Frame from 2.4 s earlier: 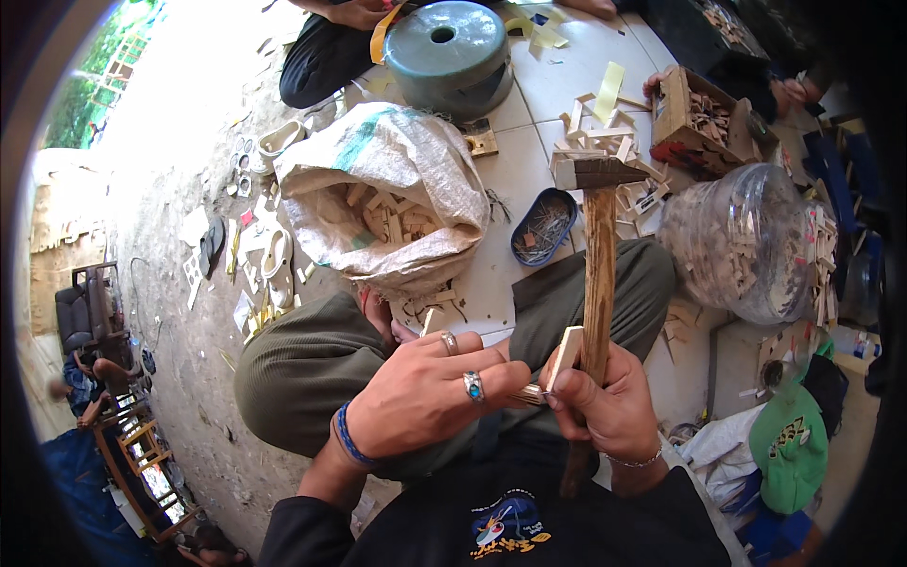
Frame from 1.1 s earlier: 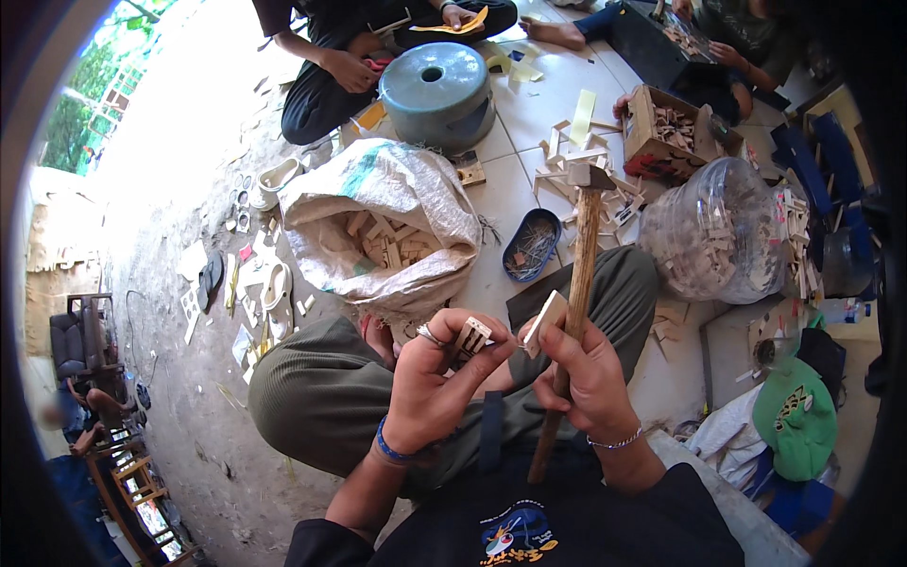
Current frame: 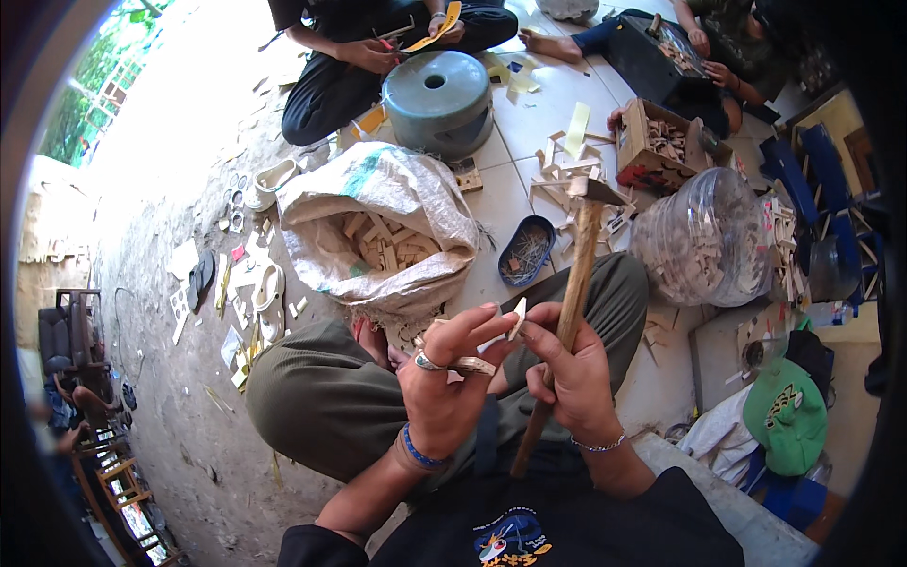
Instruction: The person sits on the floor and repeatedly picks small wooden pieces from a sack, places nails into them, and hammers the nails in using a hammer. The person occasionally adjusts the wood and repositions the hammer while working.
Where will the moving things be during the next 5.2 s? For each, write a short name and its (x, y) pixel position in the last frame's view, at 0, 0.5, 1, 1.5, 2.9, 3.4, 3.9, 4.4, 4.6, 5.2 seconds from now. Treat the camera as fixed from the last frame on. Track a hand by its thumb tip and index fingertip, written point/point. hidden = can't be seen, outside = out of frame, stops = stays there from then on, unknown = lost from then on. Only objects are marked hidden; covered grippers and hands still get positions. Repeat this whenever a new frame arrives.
wooden-handled hammer: (572, 305) (537, 293) (476, 301) (482, 299) (566, 257) (591, 340) (602, 333) stops
slotted wooden assembly: (468, 366) (464, 375) (440, 373) (452, 362) (491, 372) (493, 397) (487, 388) (430, 354) (435, 352) (453, 317)
small flat wooden piece: (517, 319) (495, 321) (471, 344) (473, 348) (498, 355) (497, 381) (492, 366) (473, 338) (483, 335) (511, 298)
left hand: (508, 349)/(490, 308) (478, 348)/(480, 321) (460, 366)/(461, 337) (467, 362)/(464, 328) (500, 387)/(496, 341) (490, 413)/(494, 368) (486, 399)/(491, 347) (469, 355)/(459, 320) (473, 350)/(464, 316) (467, 320)/(461, 283)
right hand: (528, 324)/(527, 313) (500, 338)/(495, 340) (474, 347)/(471, 350) (485, 342)/(485, 346) (566, 277)/(579, 272) (582, 320)/(594, 307) (528, 273)/(527, 271) (523, 265)/(527, 256) (521, 279)/(522, 270) (526, 292)/(522, 290)

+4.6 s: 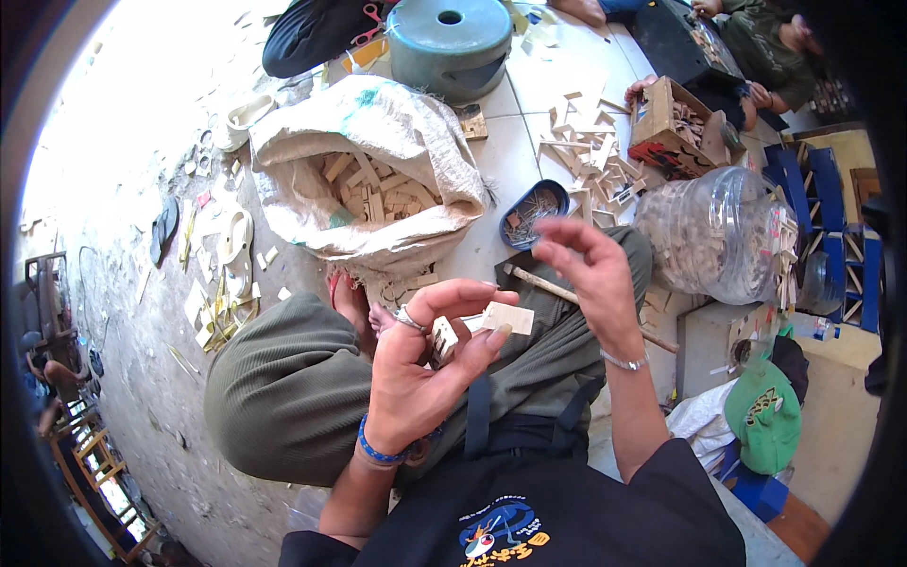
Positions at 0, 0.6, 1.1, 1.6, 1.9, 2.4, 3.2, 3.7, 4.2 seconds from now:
slotted wooden assembly: (449, 336) (460, 287) (475, 232) (469, 259) (478, 244) (482, 246) (483, 258) stops
small flat wooden piece: (509, 319) (522, 267) (527, 250) (511, 257) (516, 252) (513, 250) (503, 248) stops
left hand: (496, 335)/(488, 294) (478, 292)/(470, 246) (480, 228)/(480, 214) (471, 242)/(467, 230) (482, 240)/(482, 226) (491, 244)/(488, 227) (495, 262)/(493, 242) stops
right hand: (540, 249)/(541, 239) (540, 263)/(534, 260) (540, 251)/(539, 248) (522, 260)/(523, 255) (529, 252)/(528, 248) (525, 248)/(522, 244) (518, 240)/(511, 236) (511, 239)/(505, 237) (509, 234)/(505, 232)

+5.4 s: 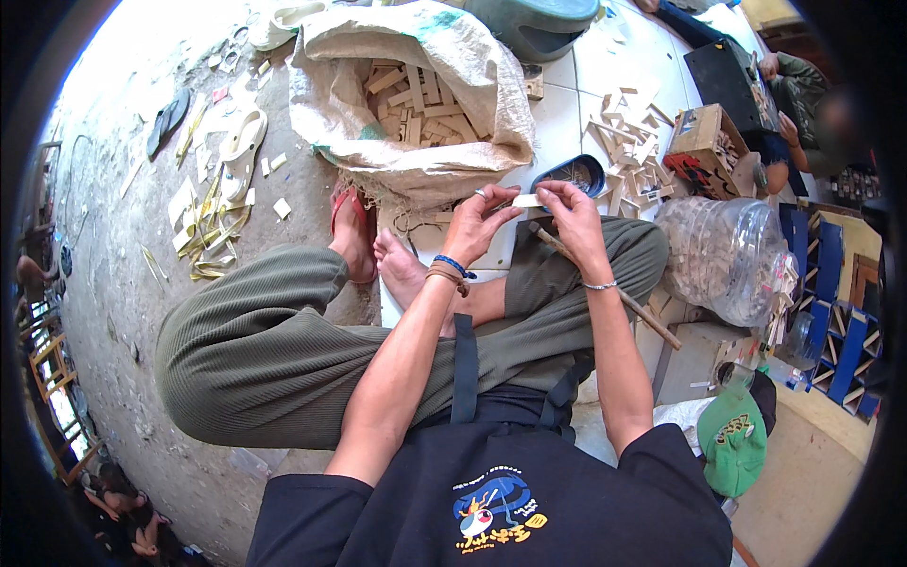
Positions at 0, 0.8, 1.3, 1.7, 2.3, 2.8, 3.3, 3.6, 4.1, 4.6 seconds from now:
right hand: (542, 190)/(538, 189) (527, 199)/(530, 195) (525, 200)/(529, 195) (521, 203)/(523, 196) (525, 200)/(527, 193) (526, 200)/(527, 192) (530, 211)/(521, 191) (525, 206)/(519, 192) (532, 189)/(534, 186) (528, 189)/(527, 193)

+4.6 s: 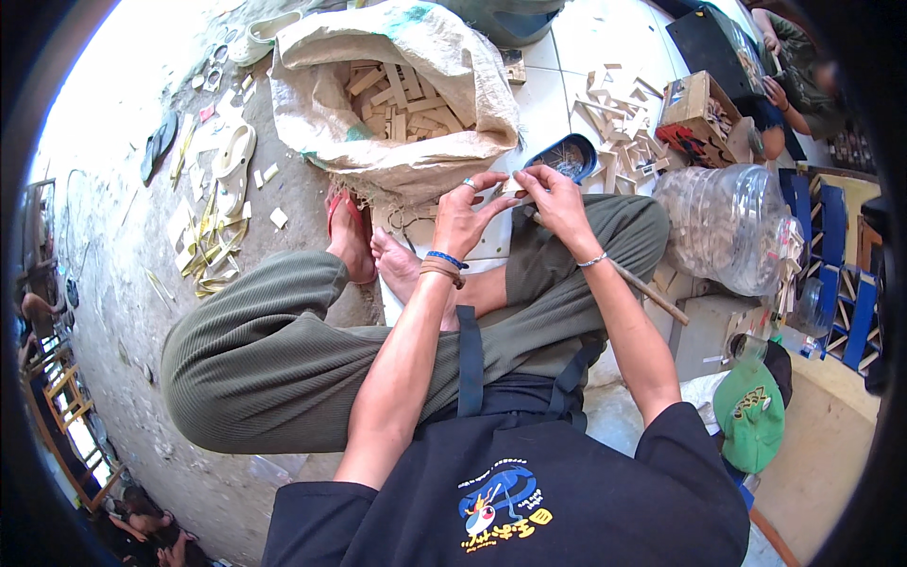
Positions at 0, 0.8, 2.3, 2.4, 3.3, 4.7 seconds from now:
wooden-handled hammer: (621, 272) (583, 243) (565, 224) stops
right hand: (520, 174)/(519, 178) (561, 223)/(579, 218) (565, 251)/(560, 209) (565, 251)/(561, 209) (564, 253)/(565, 213) (562, 264)/(563, 220)

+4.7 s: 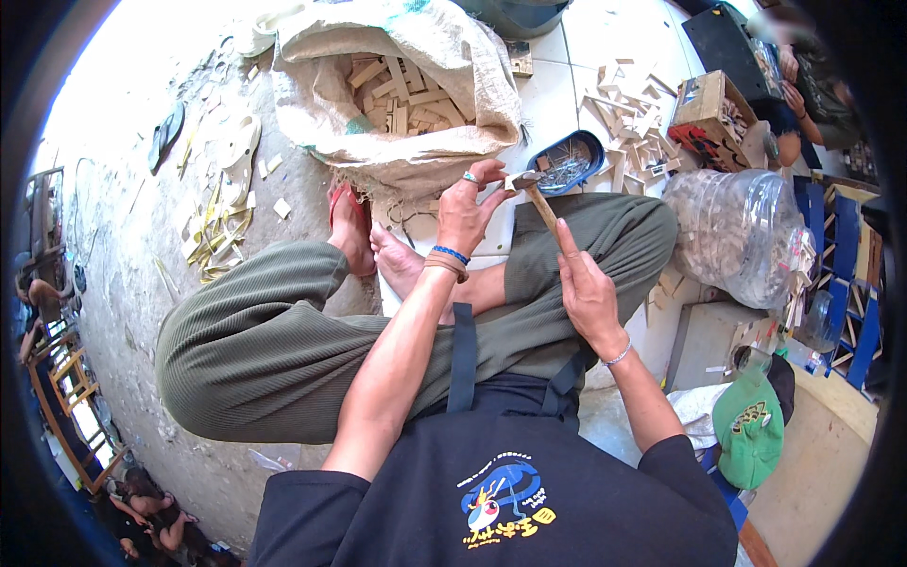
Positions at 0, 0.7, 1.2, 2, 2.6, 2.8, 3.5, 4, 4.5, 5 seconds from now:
wooden-handled hammer: (557, 232) (563, 226) (564, 226) (556, 222) (604, 173) (609, 167) (627, 166) (623, 168) (624, 187) (595, 263)
slotted wooden assembly: (499, 190) (498, 189) (499, 189) (501, 188) (564, 196) (572, 213) (605, 219) (607, 203) (622, 142) hidden
small flat wooden piece: (514, 181) (516, 182) (516, 180) (514, 181) (602, 186) (618, 191) (646, 203) (644, 191) (640, 126) hidden
left hand: (509, 193)/(497, 163) (507, 190)/(497, 168) (505, 191)/(497, 168) (507, 193)/(499, 170) (582, 211)/(593, 171) (597, 216)/(624, 175) (616, 215)/(654, 183) (620, 203)/(650, 174) (632, 135)/(629, 115) (623, 88)/(599, 80)
right hand: (563, 264)/(565, 220) (564, 263)/(564, 222) (566, 263)/(565, 222) (564, 255)/(568, 209) (630, 171)/(606, 191) (648, 171)/(615, 187) (678, 185)/(642, 190) (672, 181)/(643, 180) (654, 197)/(630, 201) (603, 256)/(606, 266)

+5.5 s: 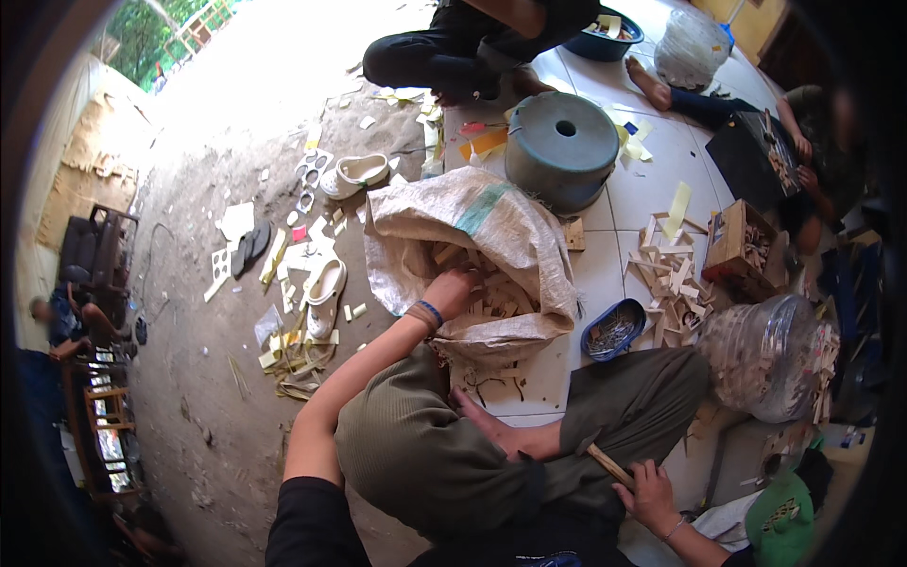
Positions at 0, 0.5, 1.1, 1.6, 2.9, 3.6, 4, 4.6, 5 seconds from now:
bunch of wooden strips: hidden hidden (467, 300) (474, 338) (441, 292) (507, 321) (577, 322) (600, 314) (602, 317)
short wooden slat: hidden hidden hidden hidden (539, 367) (524, 340) (602, 331) (646, 319) (640, 335)
left hand: (484, 294)/(481, 279) (479, 291)/(474, 279) (468, 305)/(463, 293) (473, 348)/(464, 340) (459, 305)/(446, 305) (518, 337)/(507, 315) (604, 339)/(577, 332) (634, 341)/(611, 324) (636, 363)/(632, 325)
right hand: (615, 488)/(632, 470) (522, 347)/(523, 318) (516, 347)/(523, 296) (500, 326)/(504, 309) (541, 357)/(542, 347) (530, 333)/(524, 323) (618, 329)/(616, 307) (649, 325)/(652, 307) (651, 341)/(649, 316)

